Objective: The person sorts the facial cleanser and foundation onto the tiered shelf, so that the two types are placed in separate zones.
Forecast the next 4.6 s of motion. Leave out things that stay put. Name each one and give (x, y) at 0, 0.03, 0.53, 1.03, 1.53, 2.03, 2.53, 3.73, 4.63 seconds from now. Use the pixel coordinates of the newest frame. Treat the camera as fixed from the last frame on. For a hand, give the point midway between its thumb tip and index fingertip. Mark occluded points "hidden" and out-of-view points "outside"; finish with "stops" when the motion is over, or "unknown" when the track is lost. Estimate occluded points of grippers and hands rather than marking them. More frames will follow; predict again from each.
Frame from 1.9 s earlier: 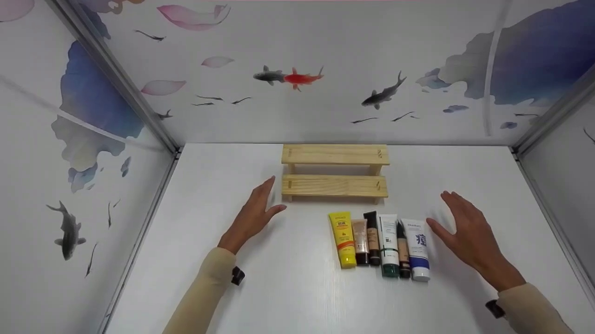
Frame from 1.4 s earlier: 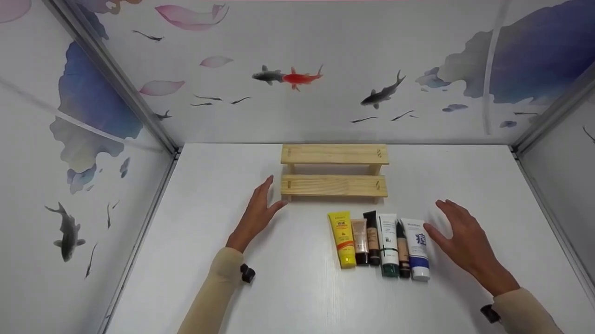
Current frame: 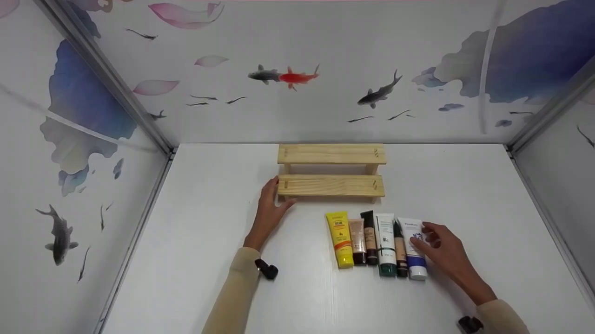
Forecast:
white and blue cleanser tube: (415, 248) (415, 248) (414, 248) (415, 249) (414, 247) (415, 244) (419, 238) (421, 211) (411, 199)
right hand: (420, 232) (420, 232) (418, 230) (416, 234) (415, 238) (417, 235) (423, 229) (426, 204) (416, 194)

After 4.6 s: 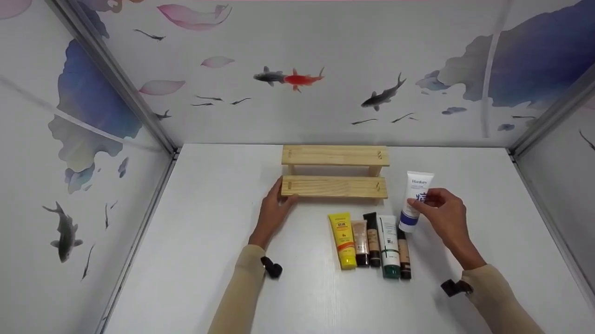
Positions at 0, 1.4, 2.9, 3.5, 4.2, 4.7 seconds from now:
white and blue cleanser tube: (415, 200) (402, 176) (368, 153) (352, 147) (335, 137) (326, 129)
right hand: (419, 196) (405, 176) (373, 152) (356, 146) (339, 136) (330, 129)

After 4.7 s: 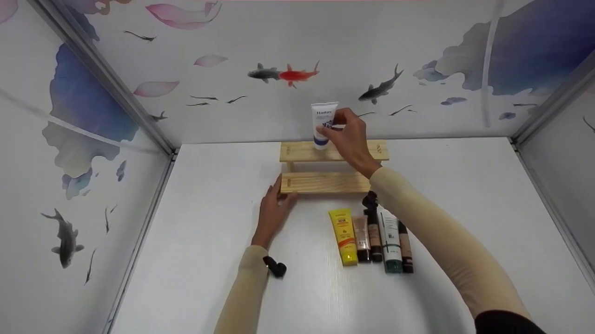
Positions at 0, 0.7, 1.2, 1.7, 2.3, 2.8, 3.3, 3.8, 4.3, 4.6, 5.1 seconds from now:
white and blue cleanser tube: (323, 125) (308, 127) (303, 130) stops
right hand: (326, 124) (312, 126) (308, 129) (307, 129) (326, 129) (352, 133) (362, 140) (373, 154) (380, 172) (384, 182) (391, 195)

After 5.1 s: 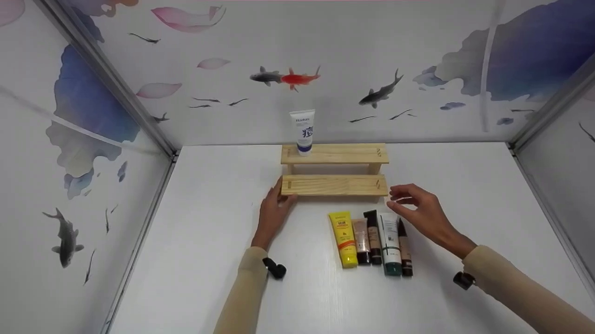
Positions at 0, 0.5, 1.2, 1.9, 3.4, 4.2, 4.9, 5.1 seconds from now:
black and beige foundation tube: (404, 248) (404, 248) (404, 248) (407, 248) (410, 237) (416, 216) (412, 192) (406, 190)
right hand: (391, 198) (399, 212) (406, 229) (403, 232) (407, 229) (417, 208) (414, 187) (408, 183)

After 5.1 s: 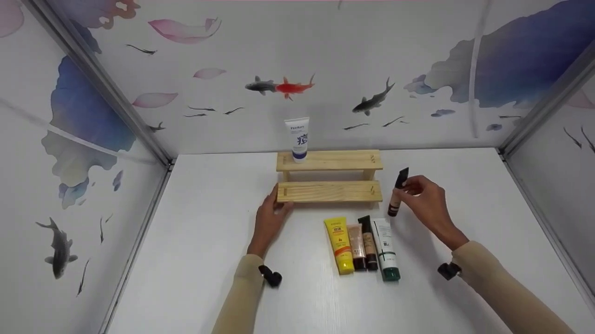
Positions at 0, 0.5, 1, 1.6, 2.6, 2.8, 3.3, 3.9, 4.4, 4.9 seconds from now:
black and beige foundation tube: (398, 193) (378, 185) (358, 181) (333, 178) (302, 176) (297, 177) (293, 178) stops
right hand: (402, 188) (382, 182) (361, 179) (335, 178) (305, 177) (300, 176) (295, 178) (295, 177) (296, 178) (309, 186)

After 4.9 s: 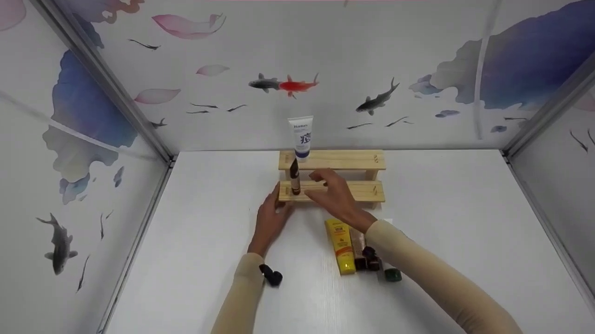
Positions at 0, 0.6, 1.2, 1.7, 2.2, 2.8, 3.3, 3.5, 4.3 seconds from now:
white cleanser tube with green cap: (390, 267) (390, 267) (390, 267) (390, 267) (390, 267) (388, 249) (387, 249) (387, 249) (395, 236)
right hand: (311, 185) (337, 195) (364, 211) (388, 219) (394, 233) (392, 238) (387, 242) (388, 243) (398, 231)

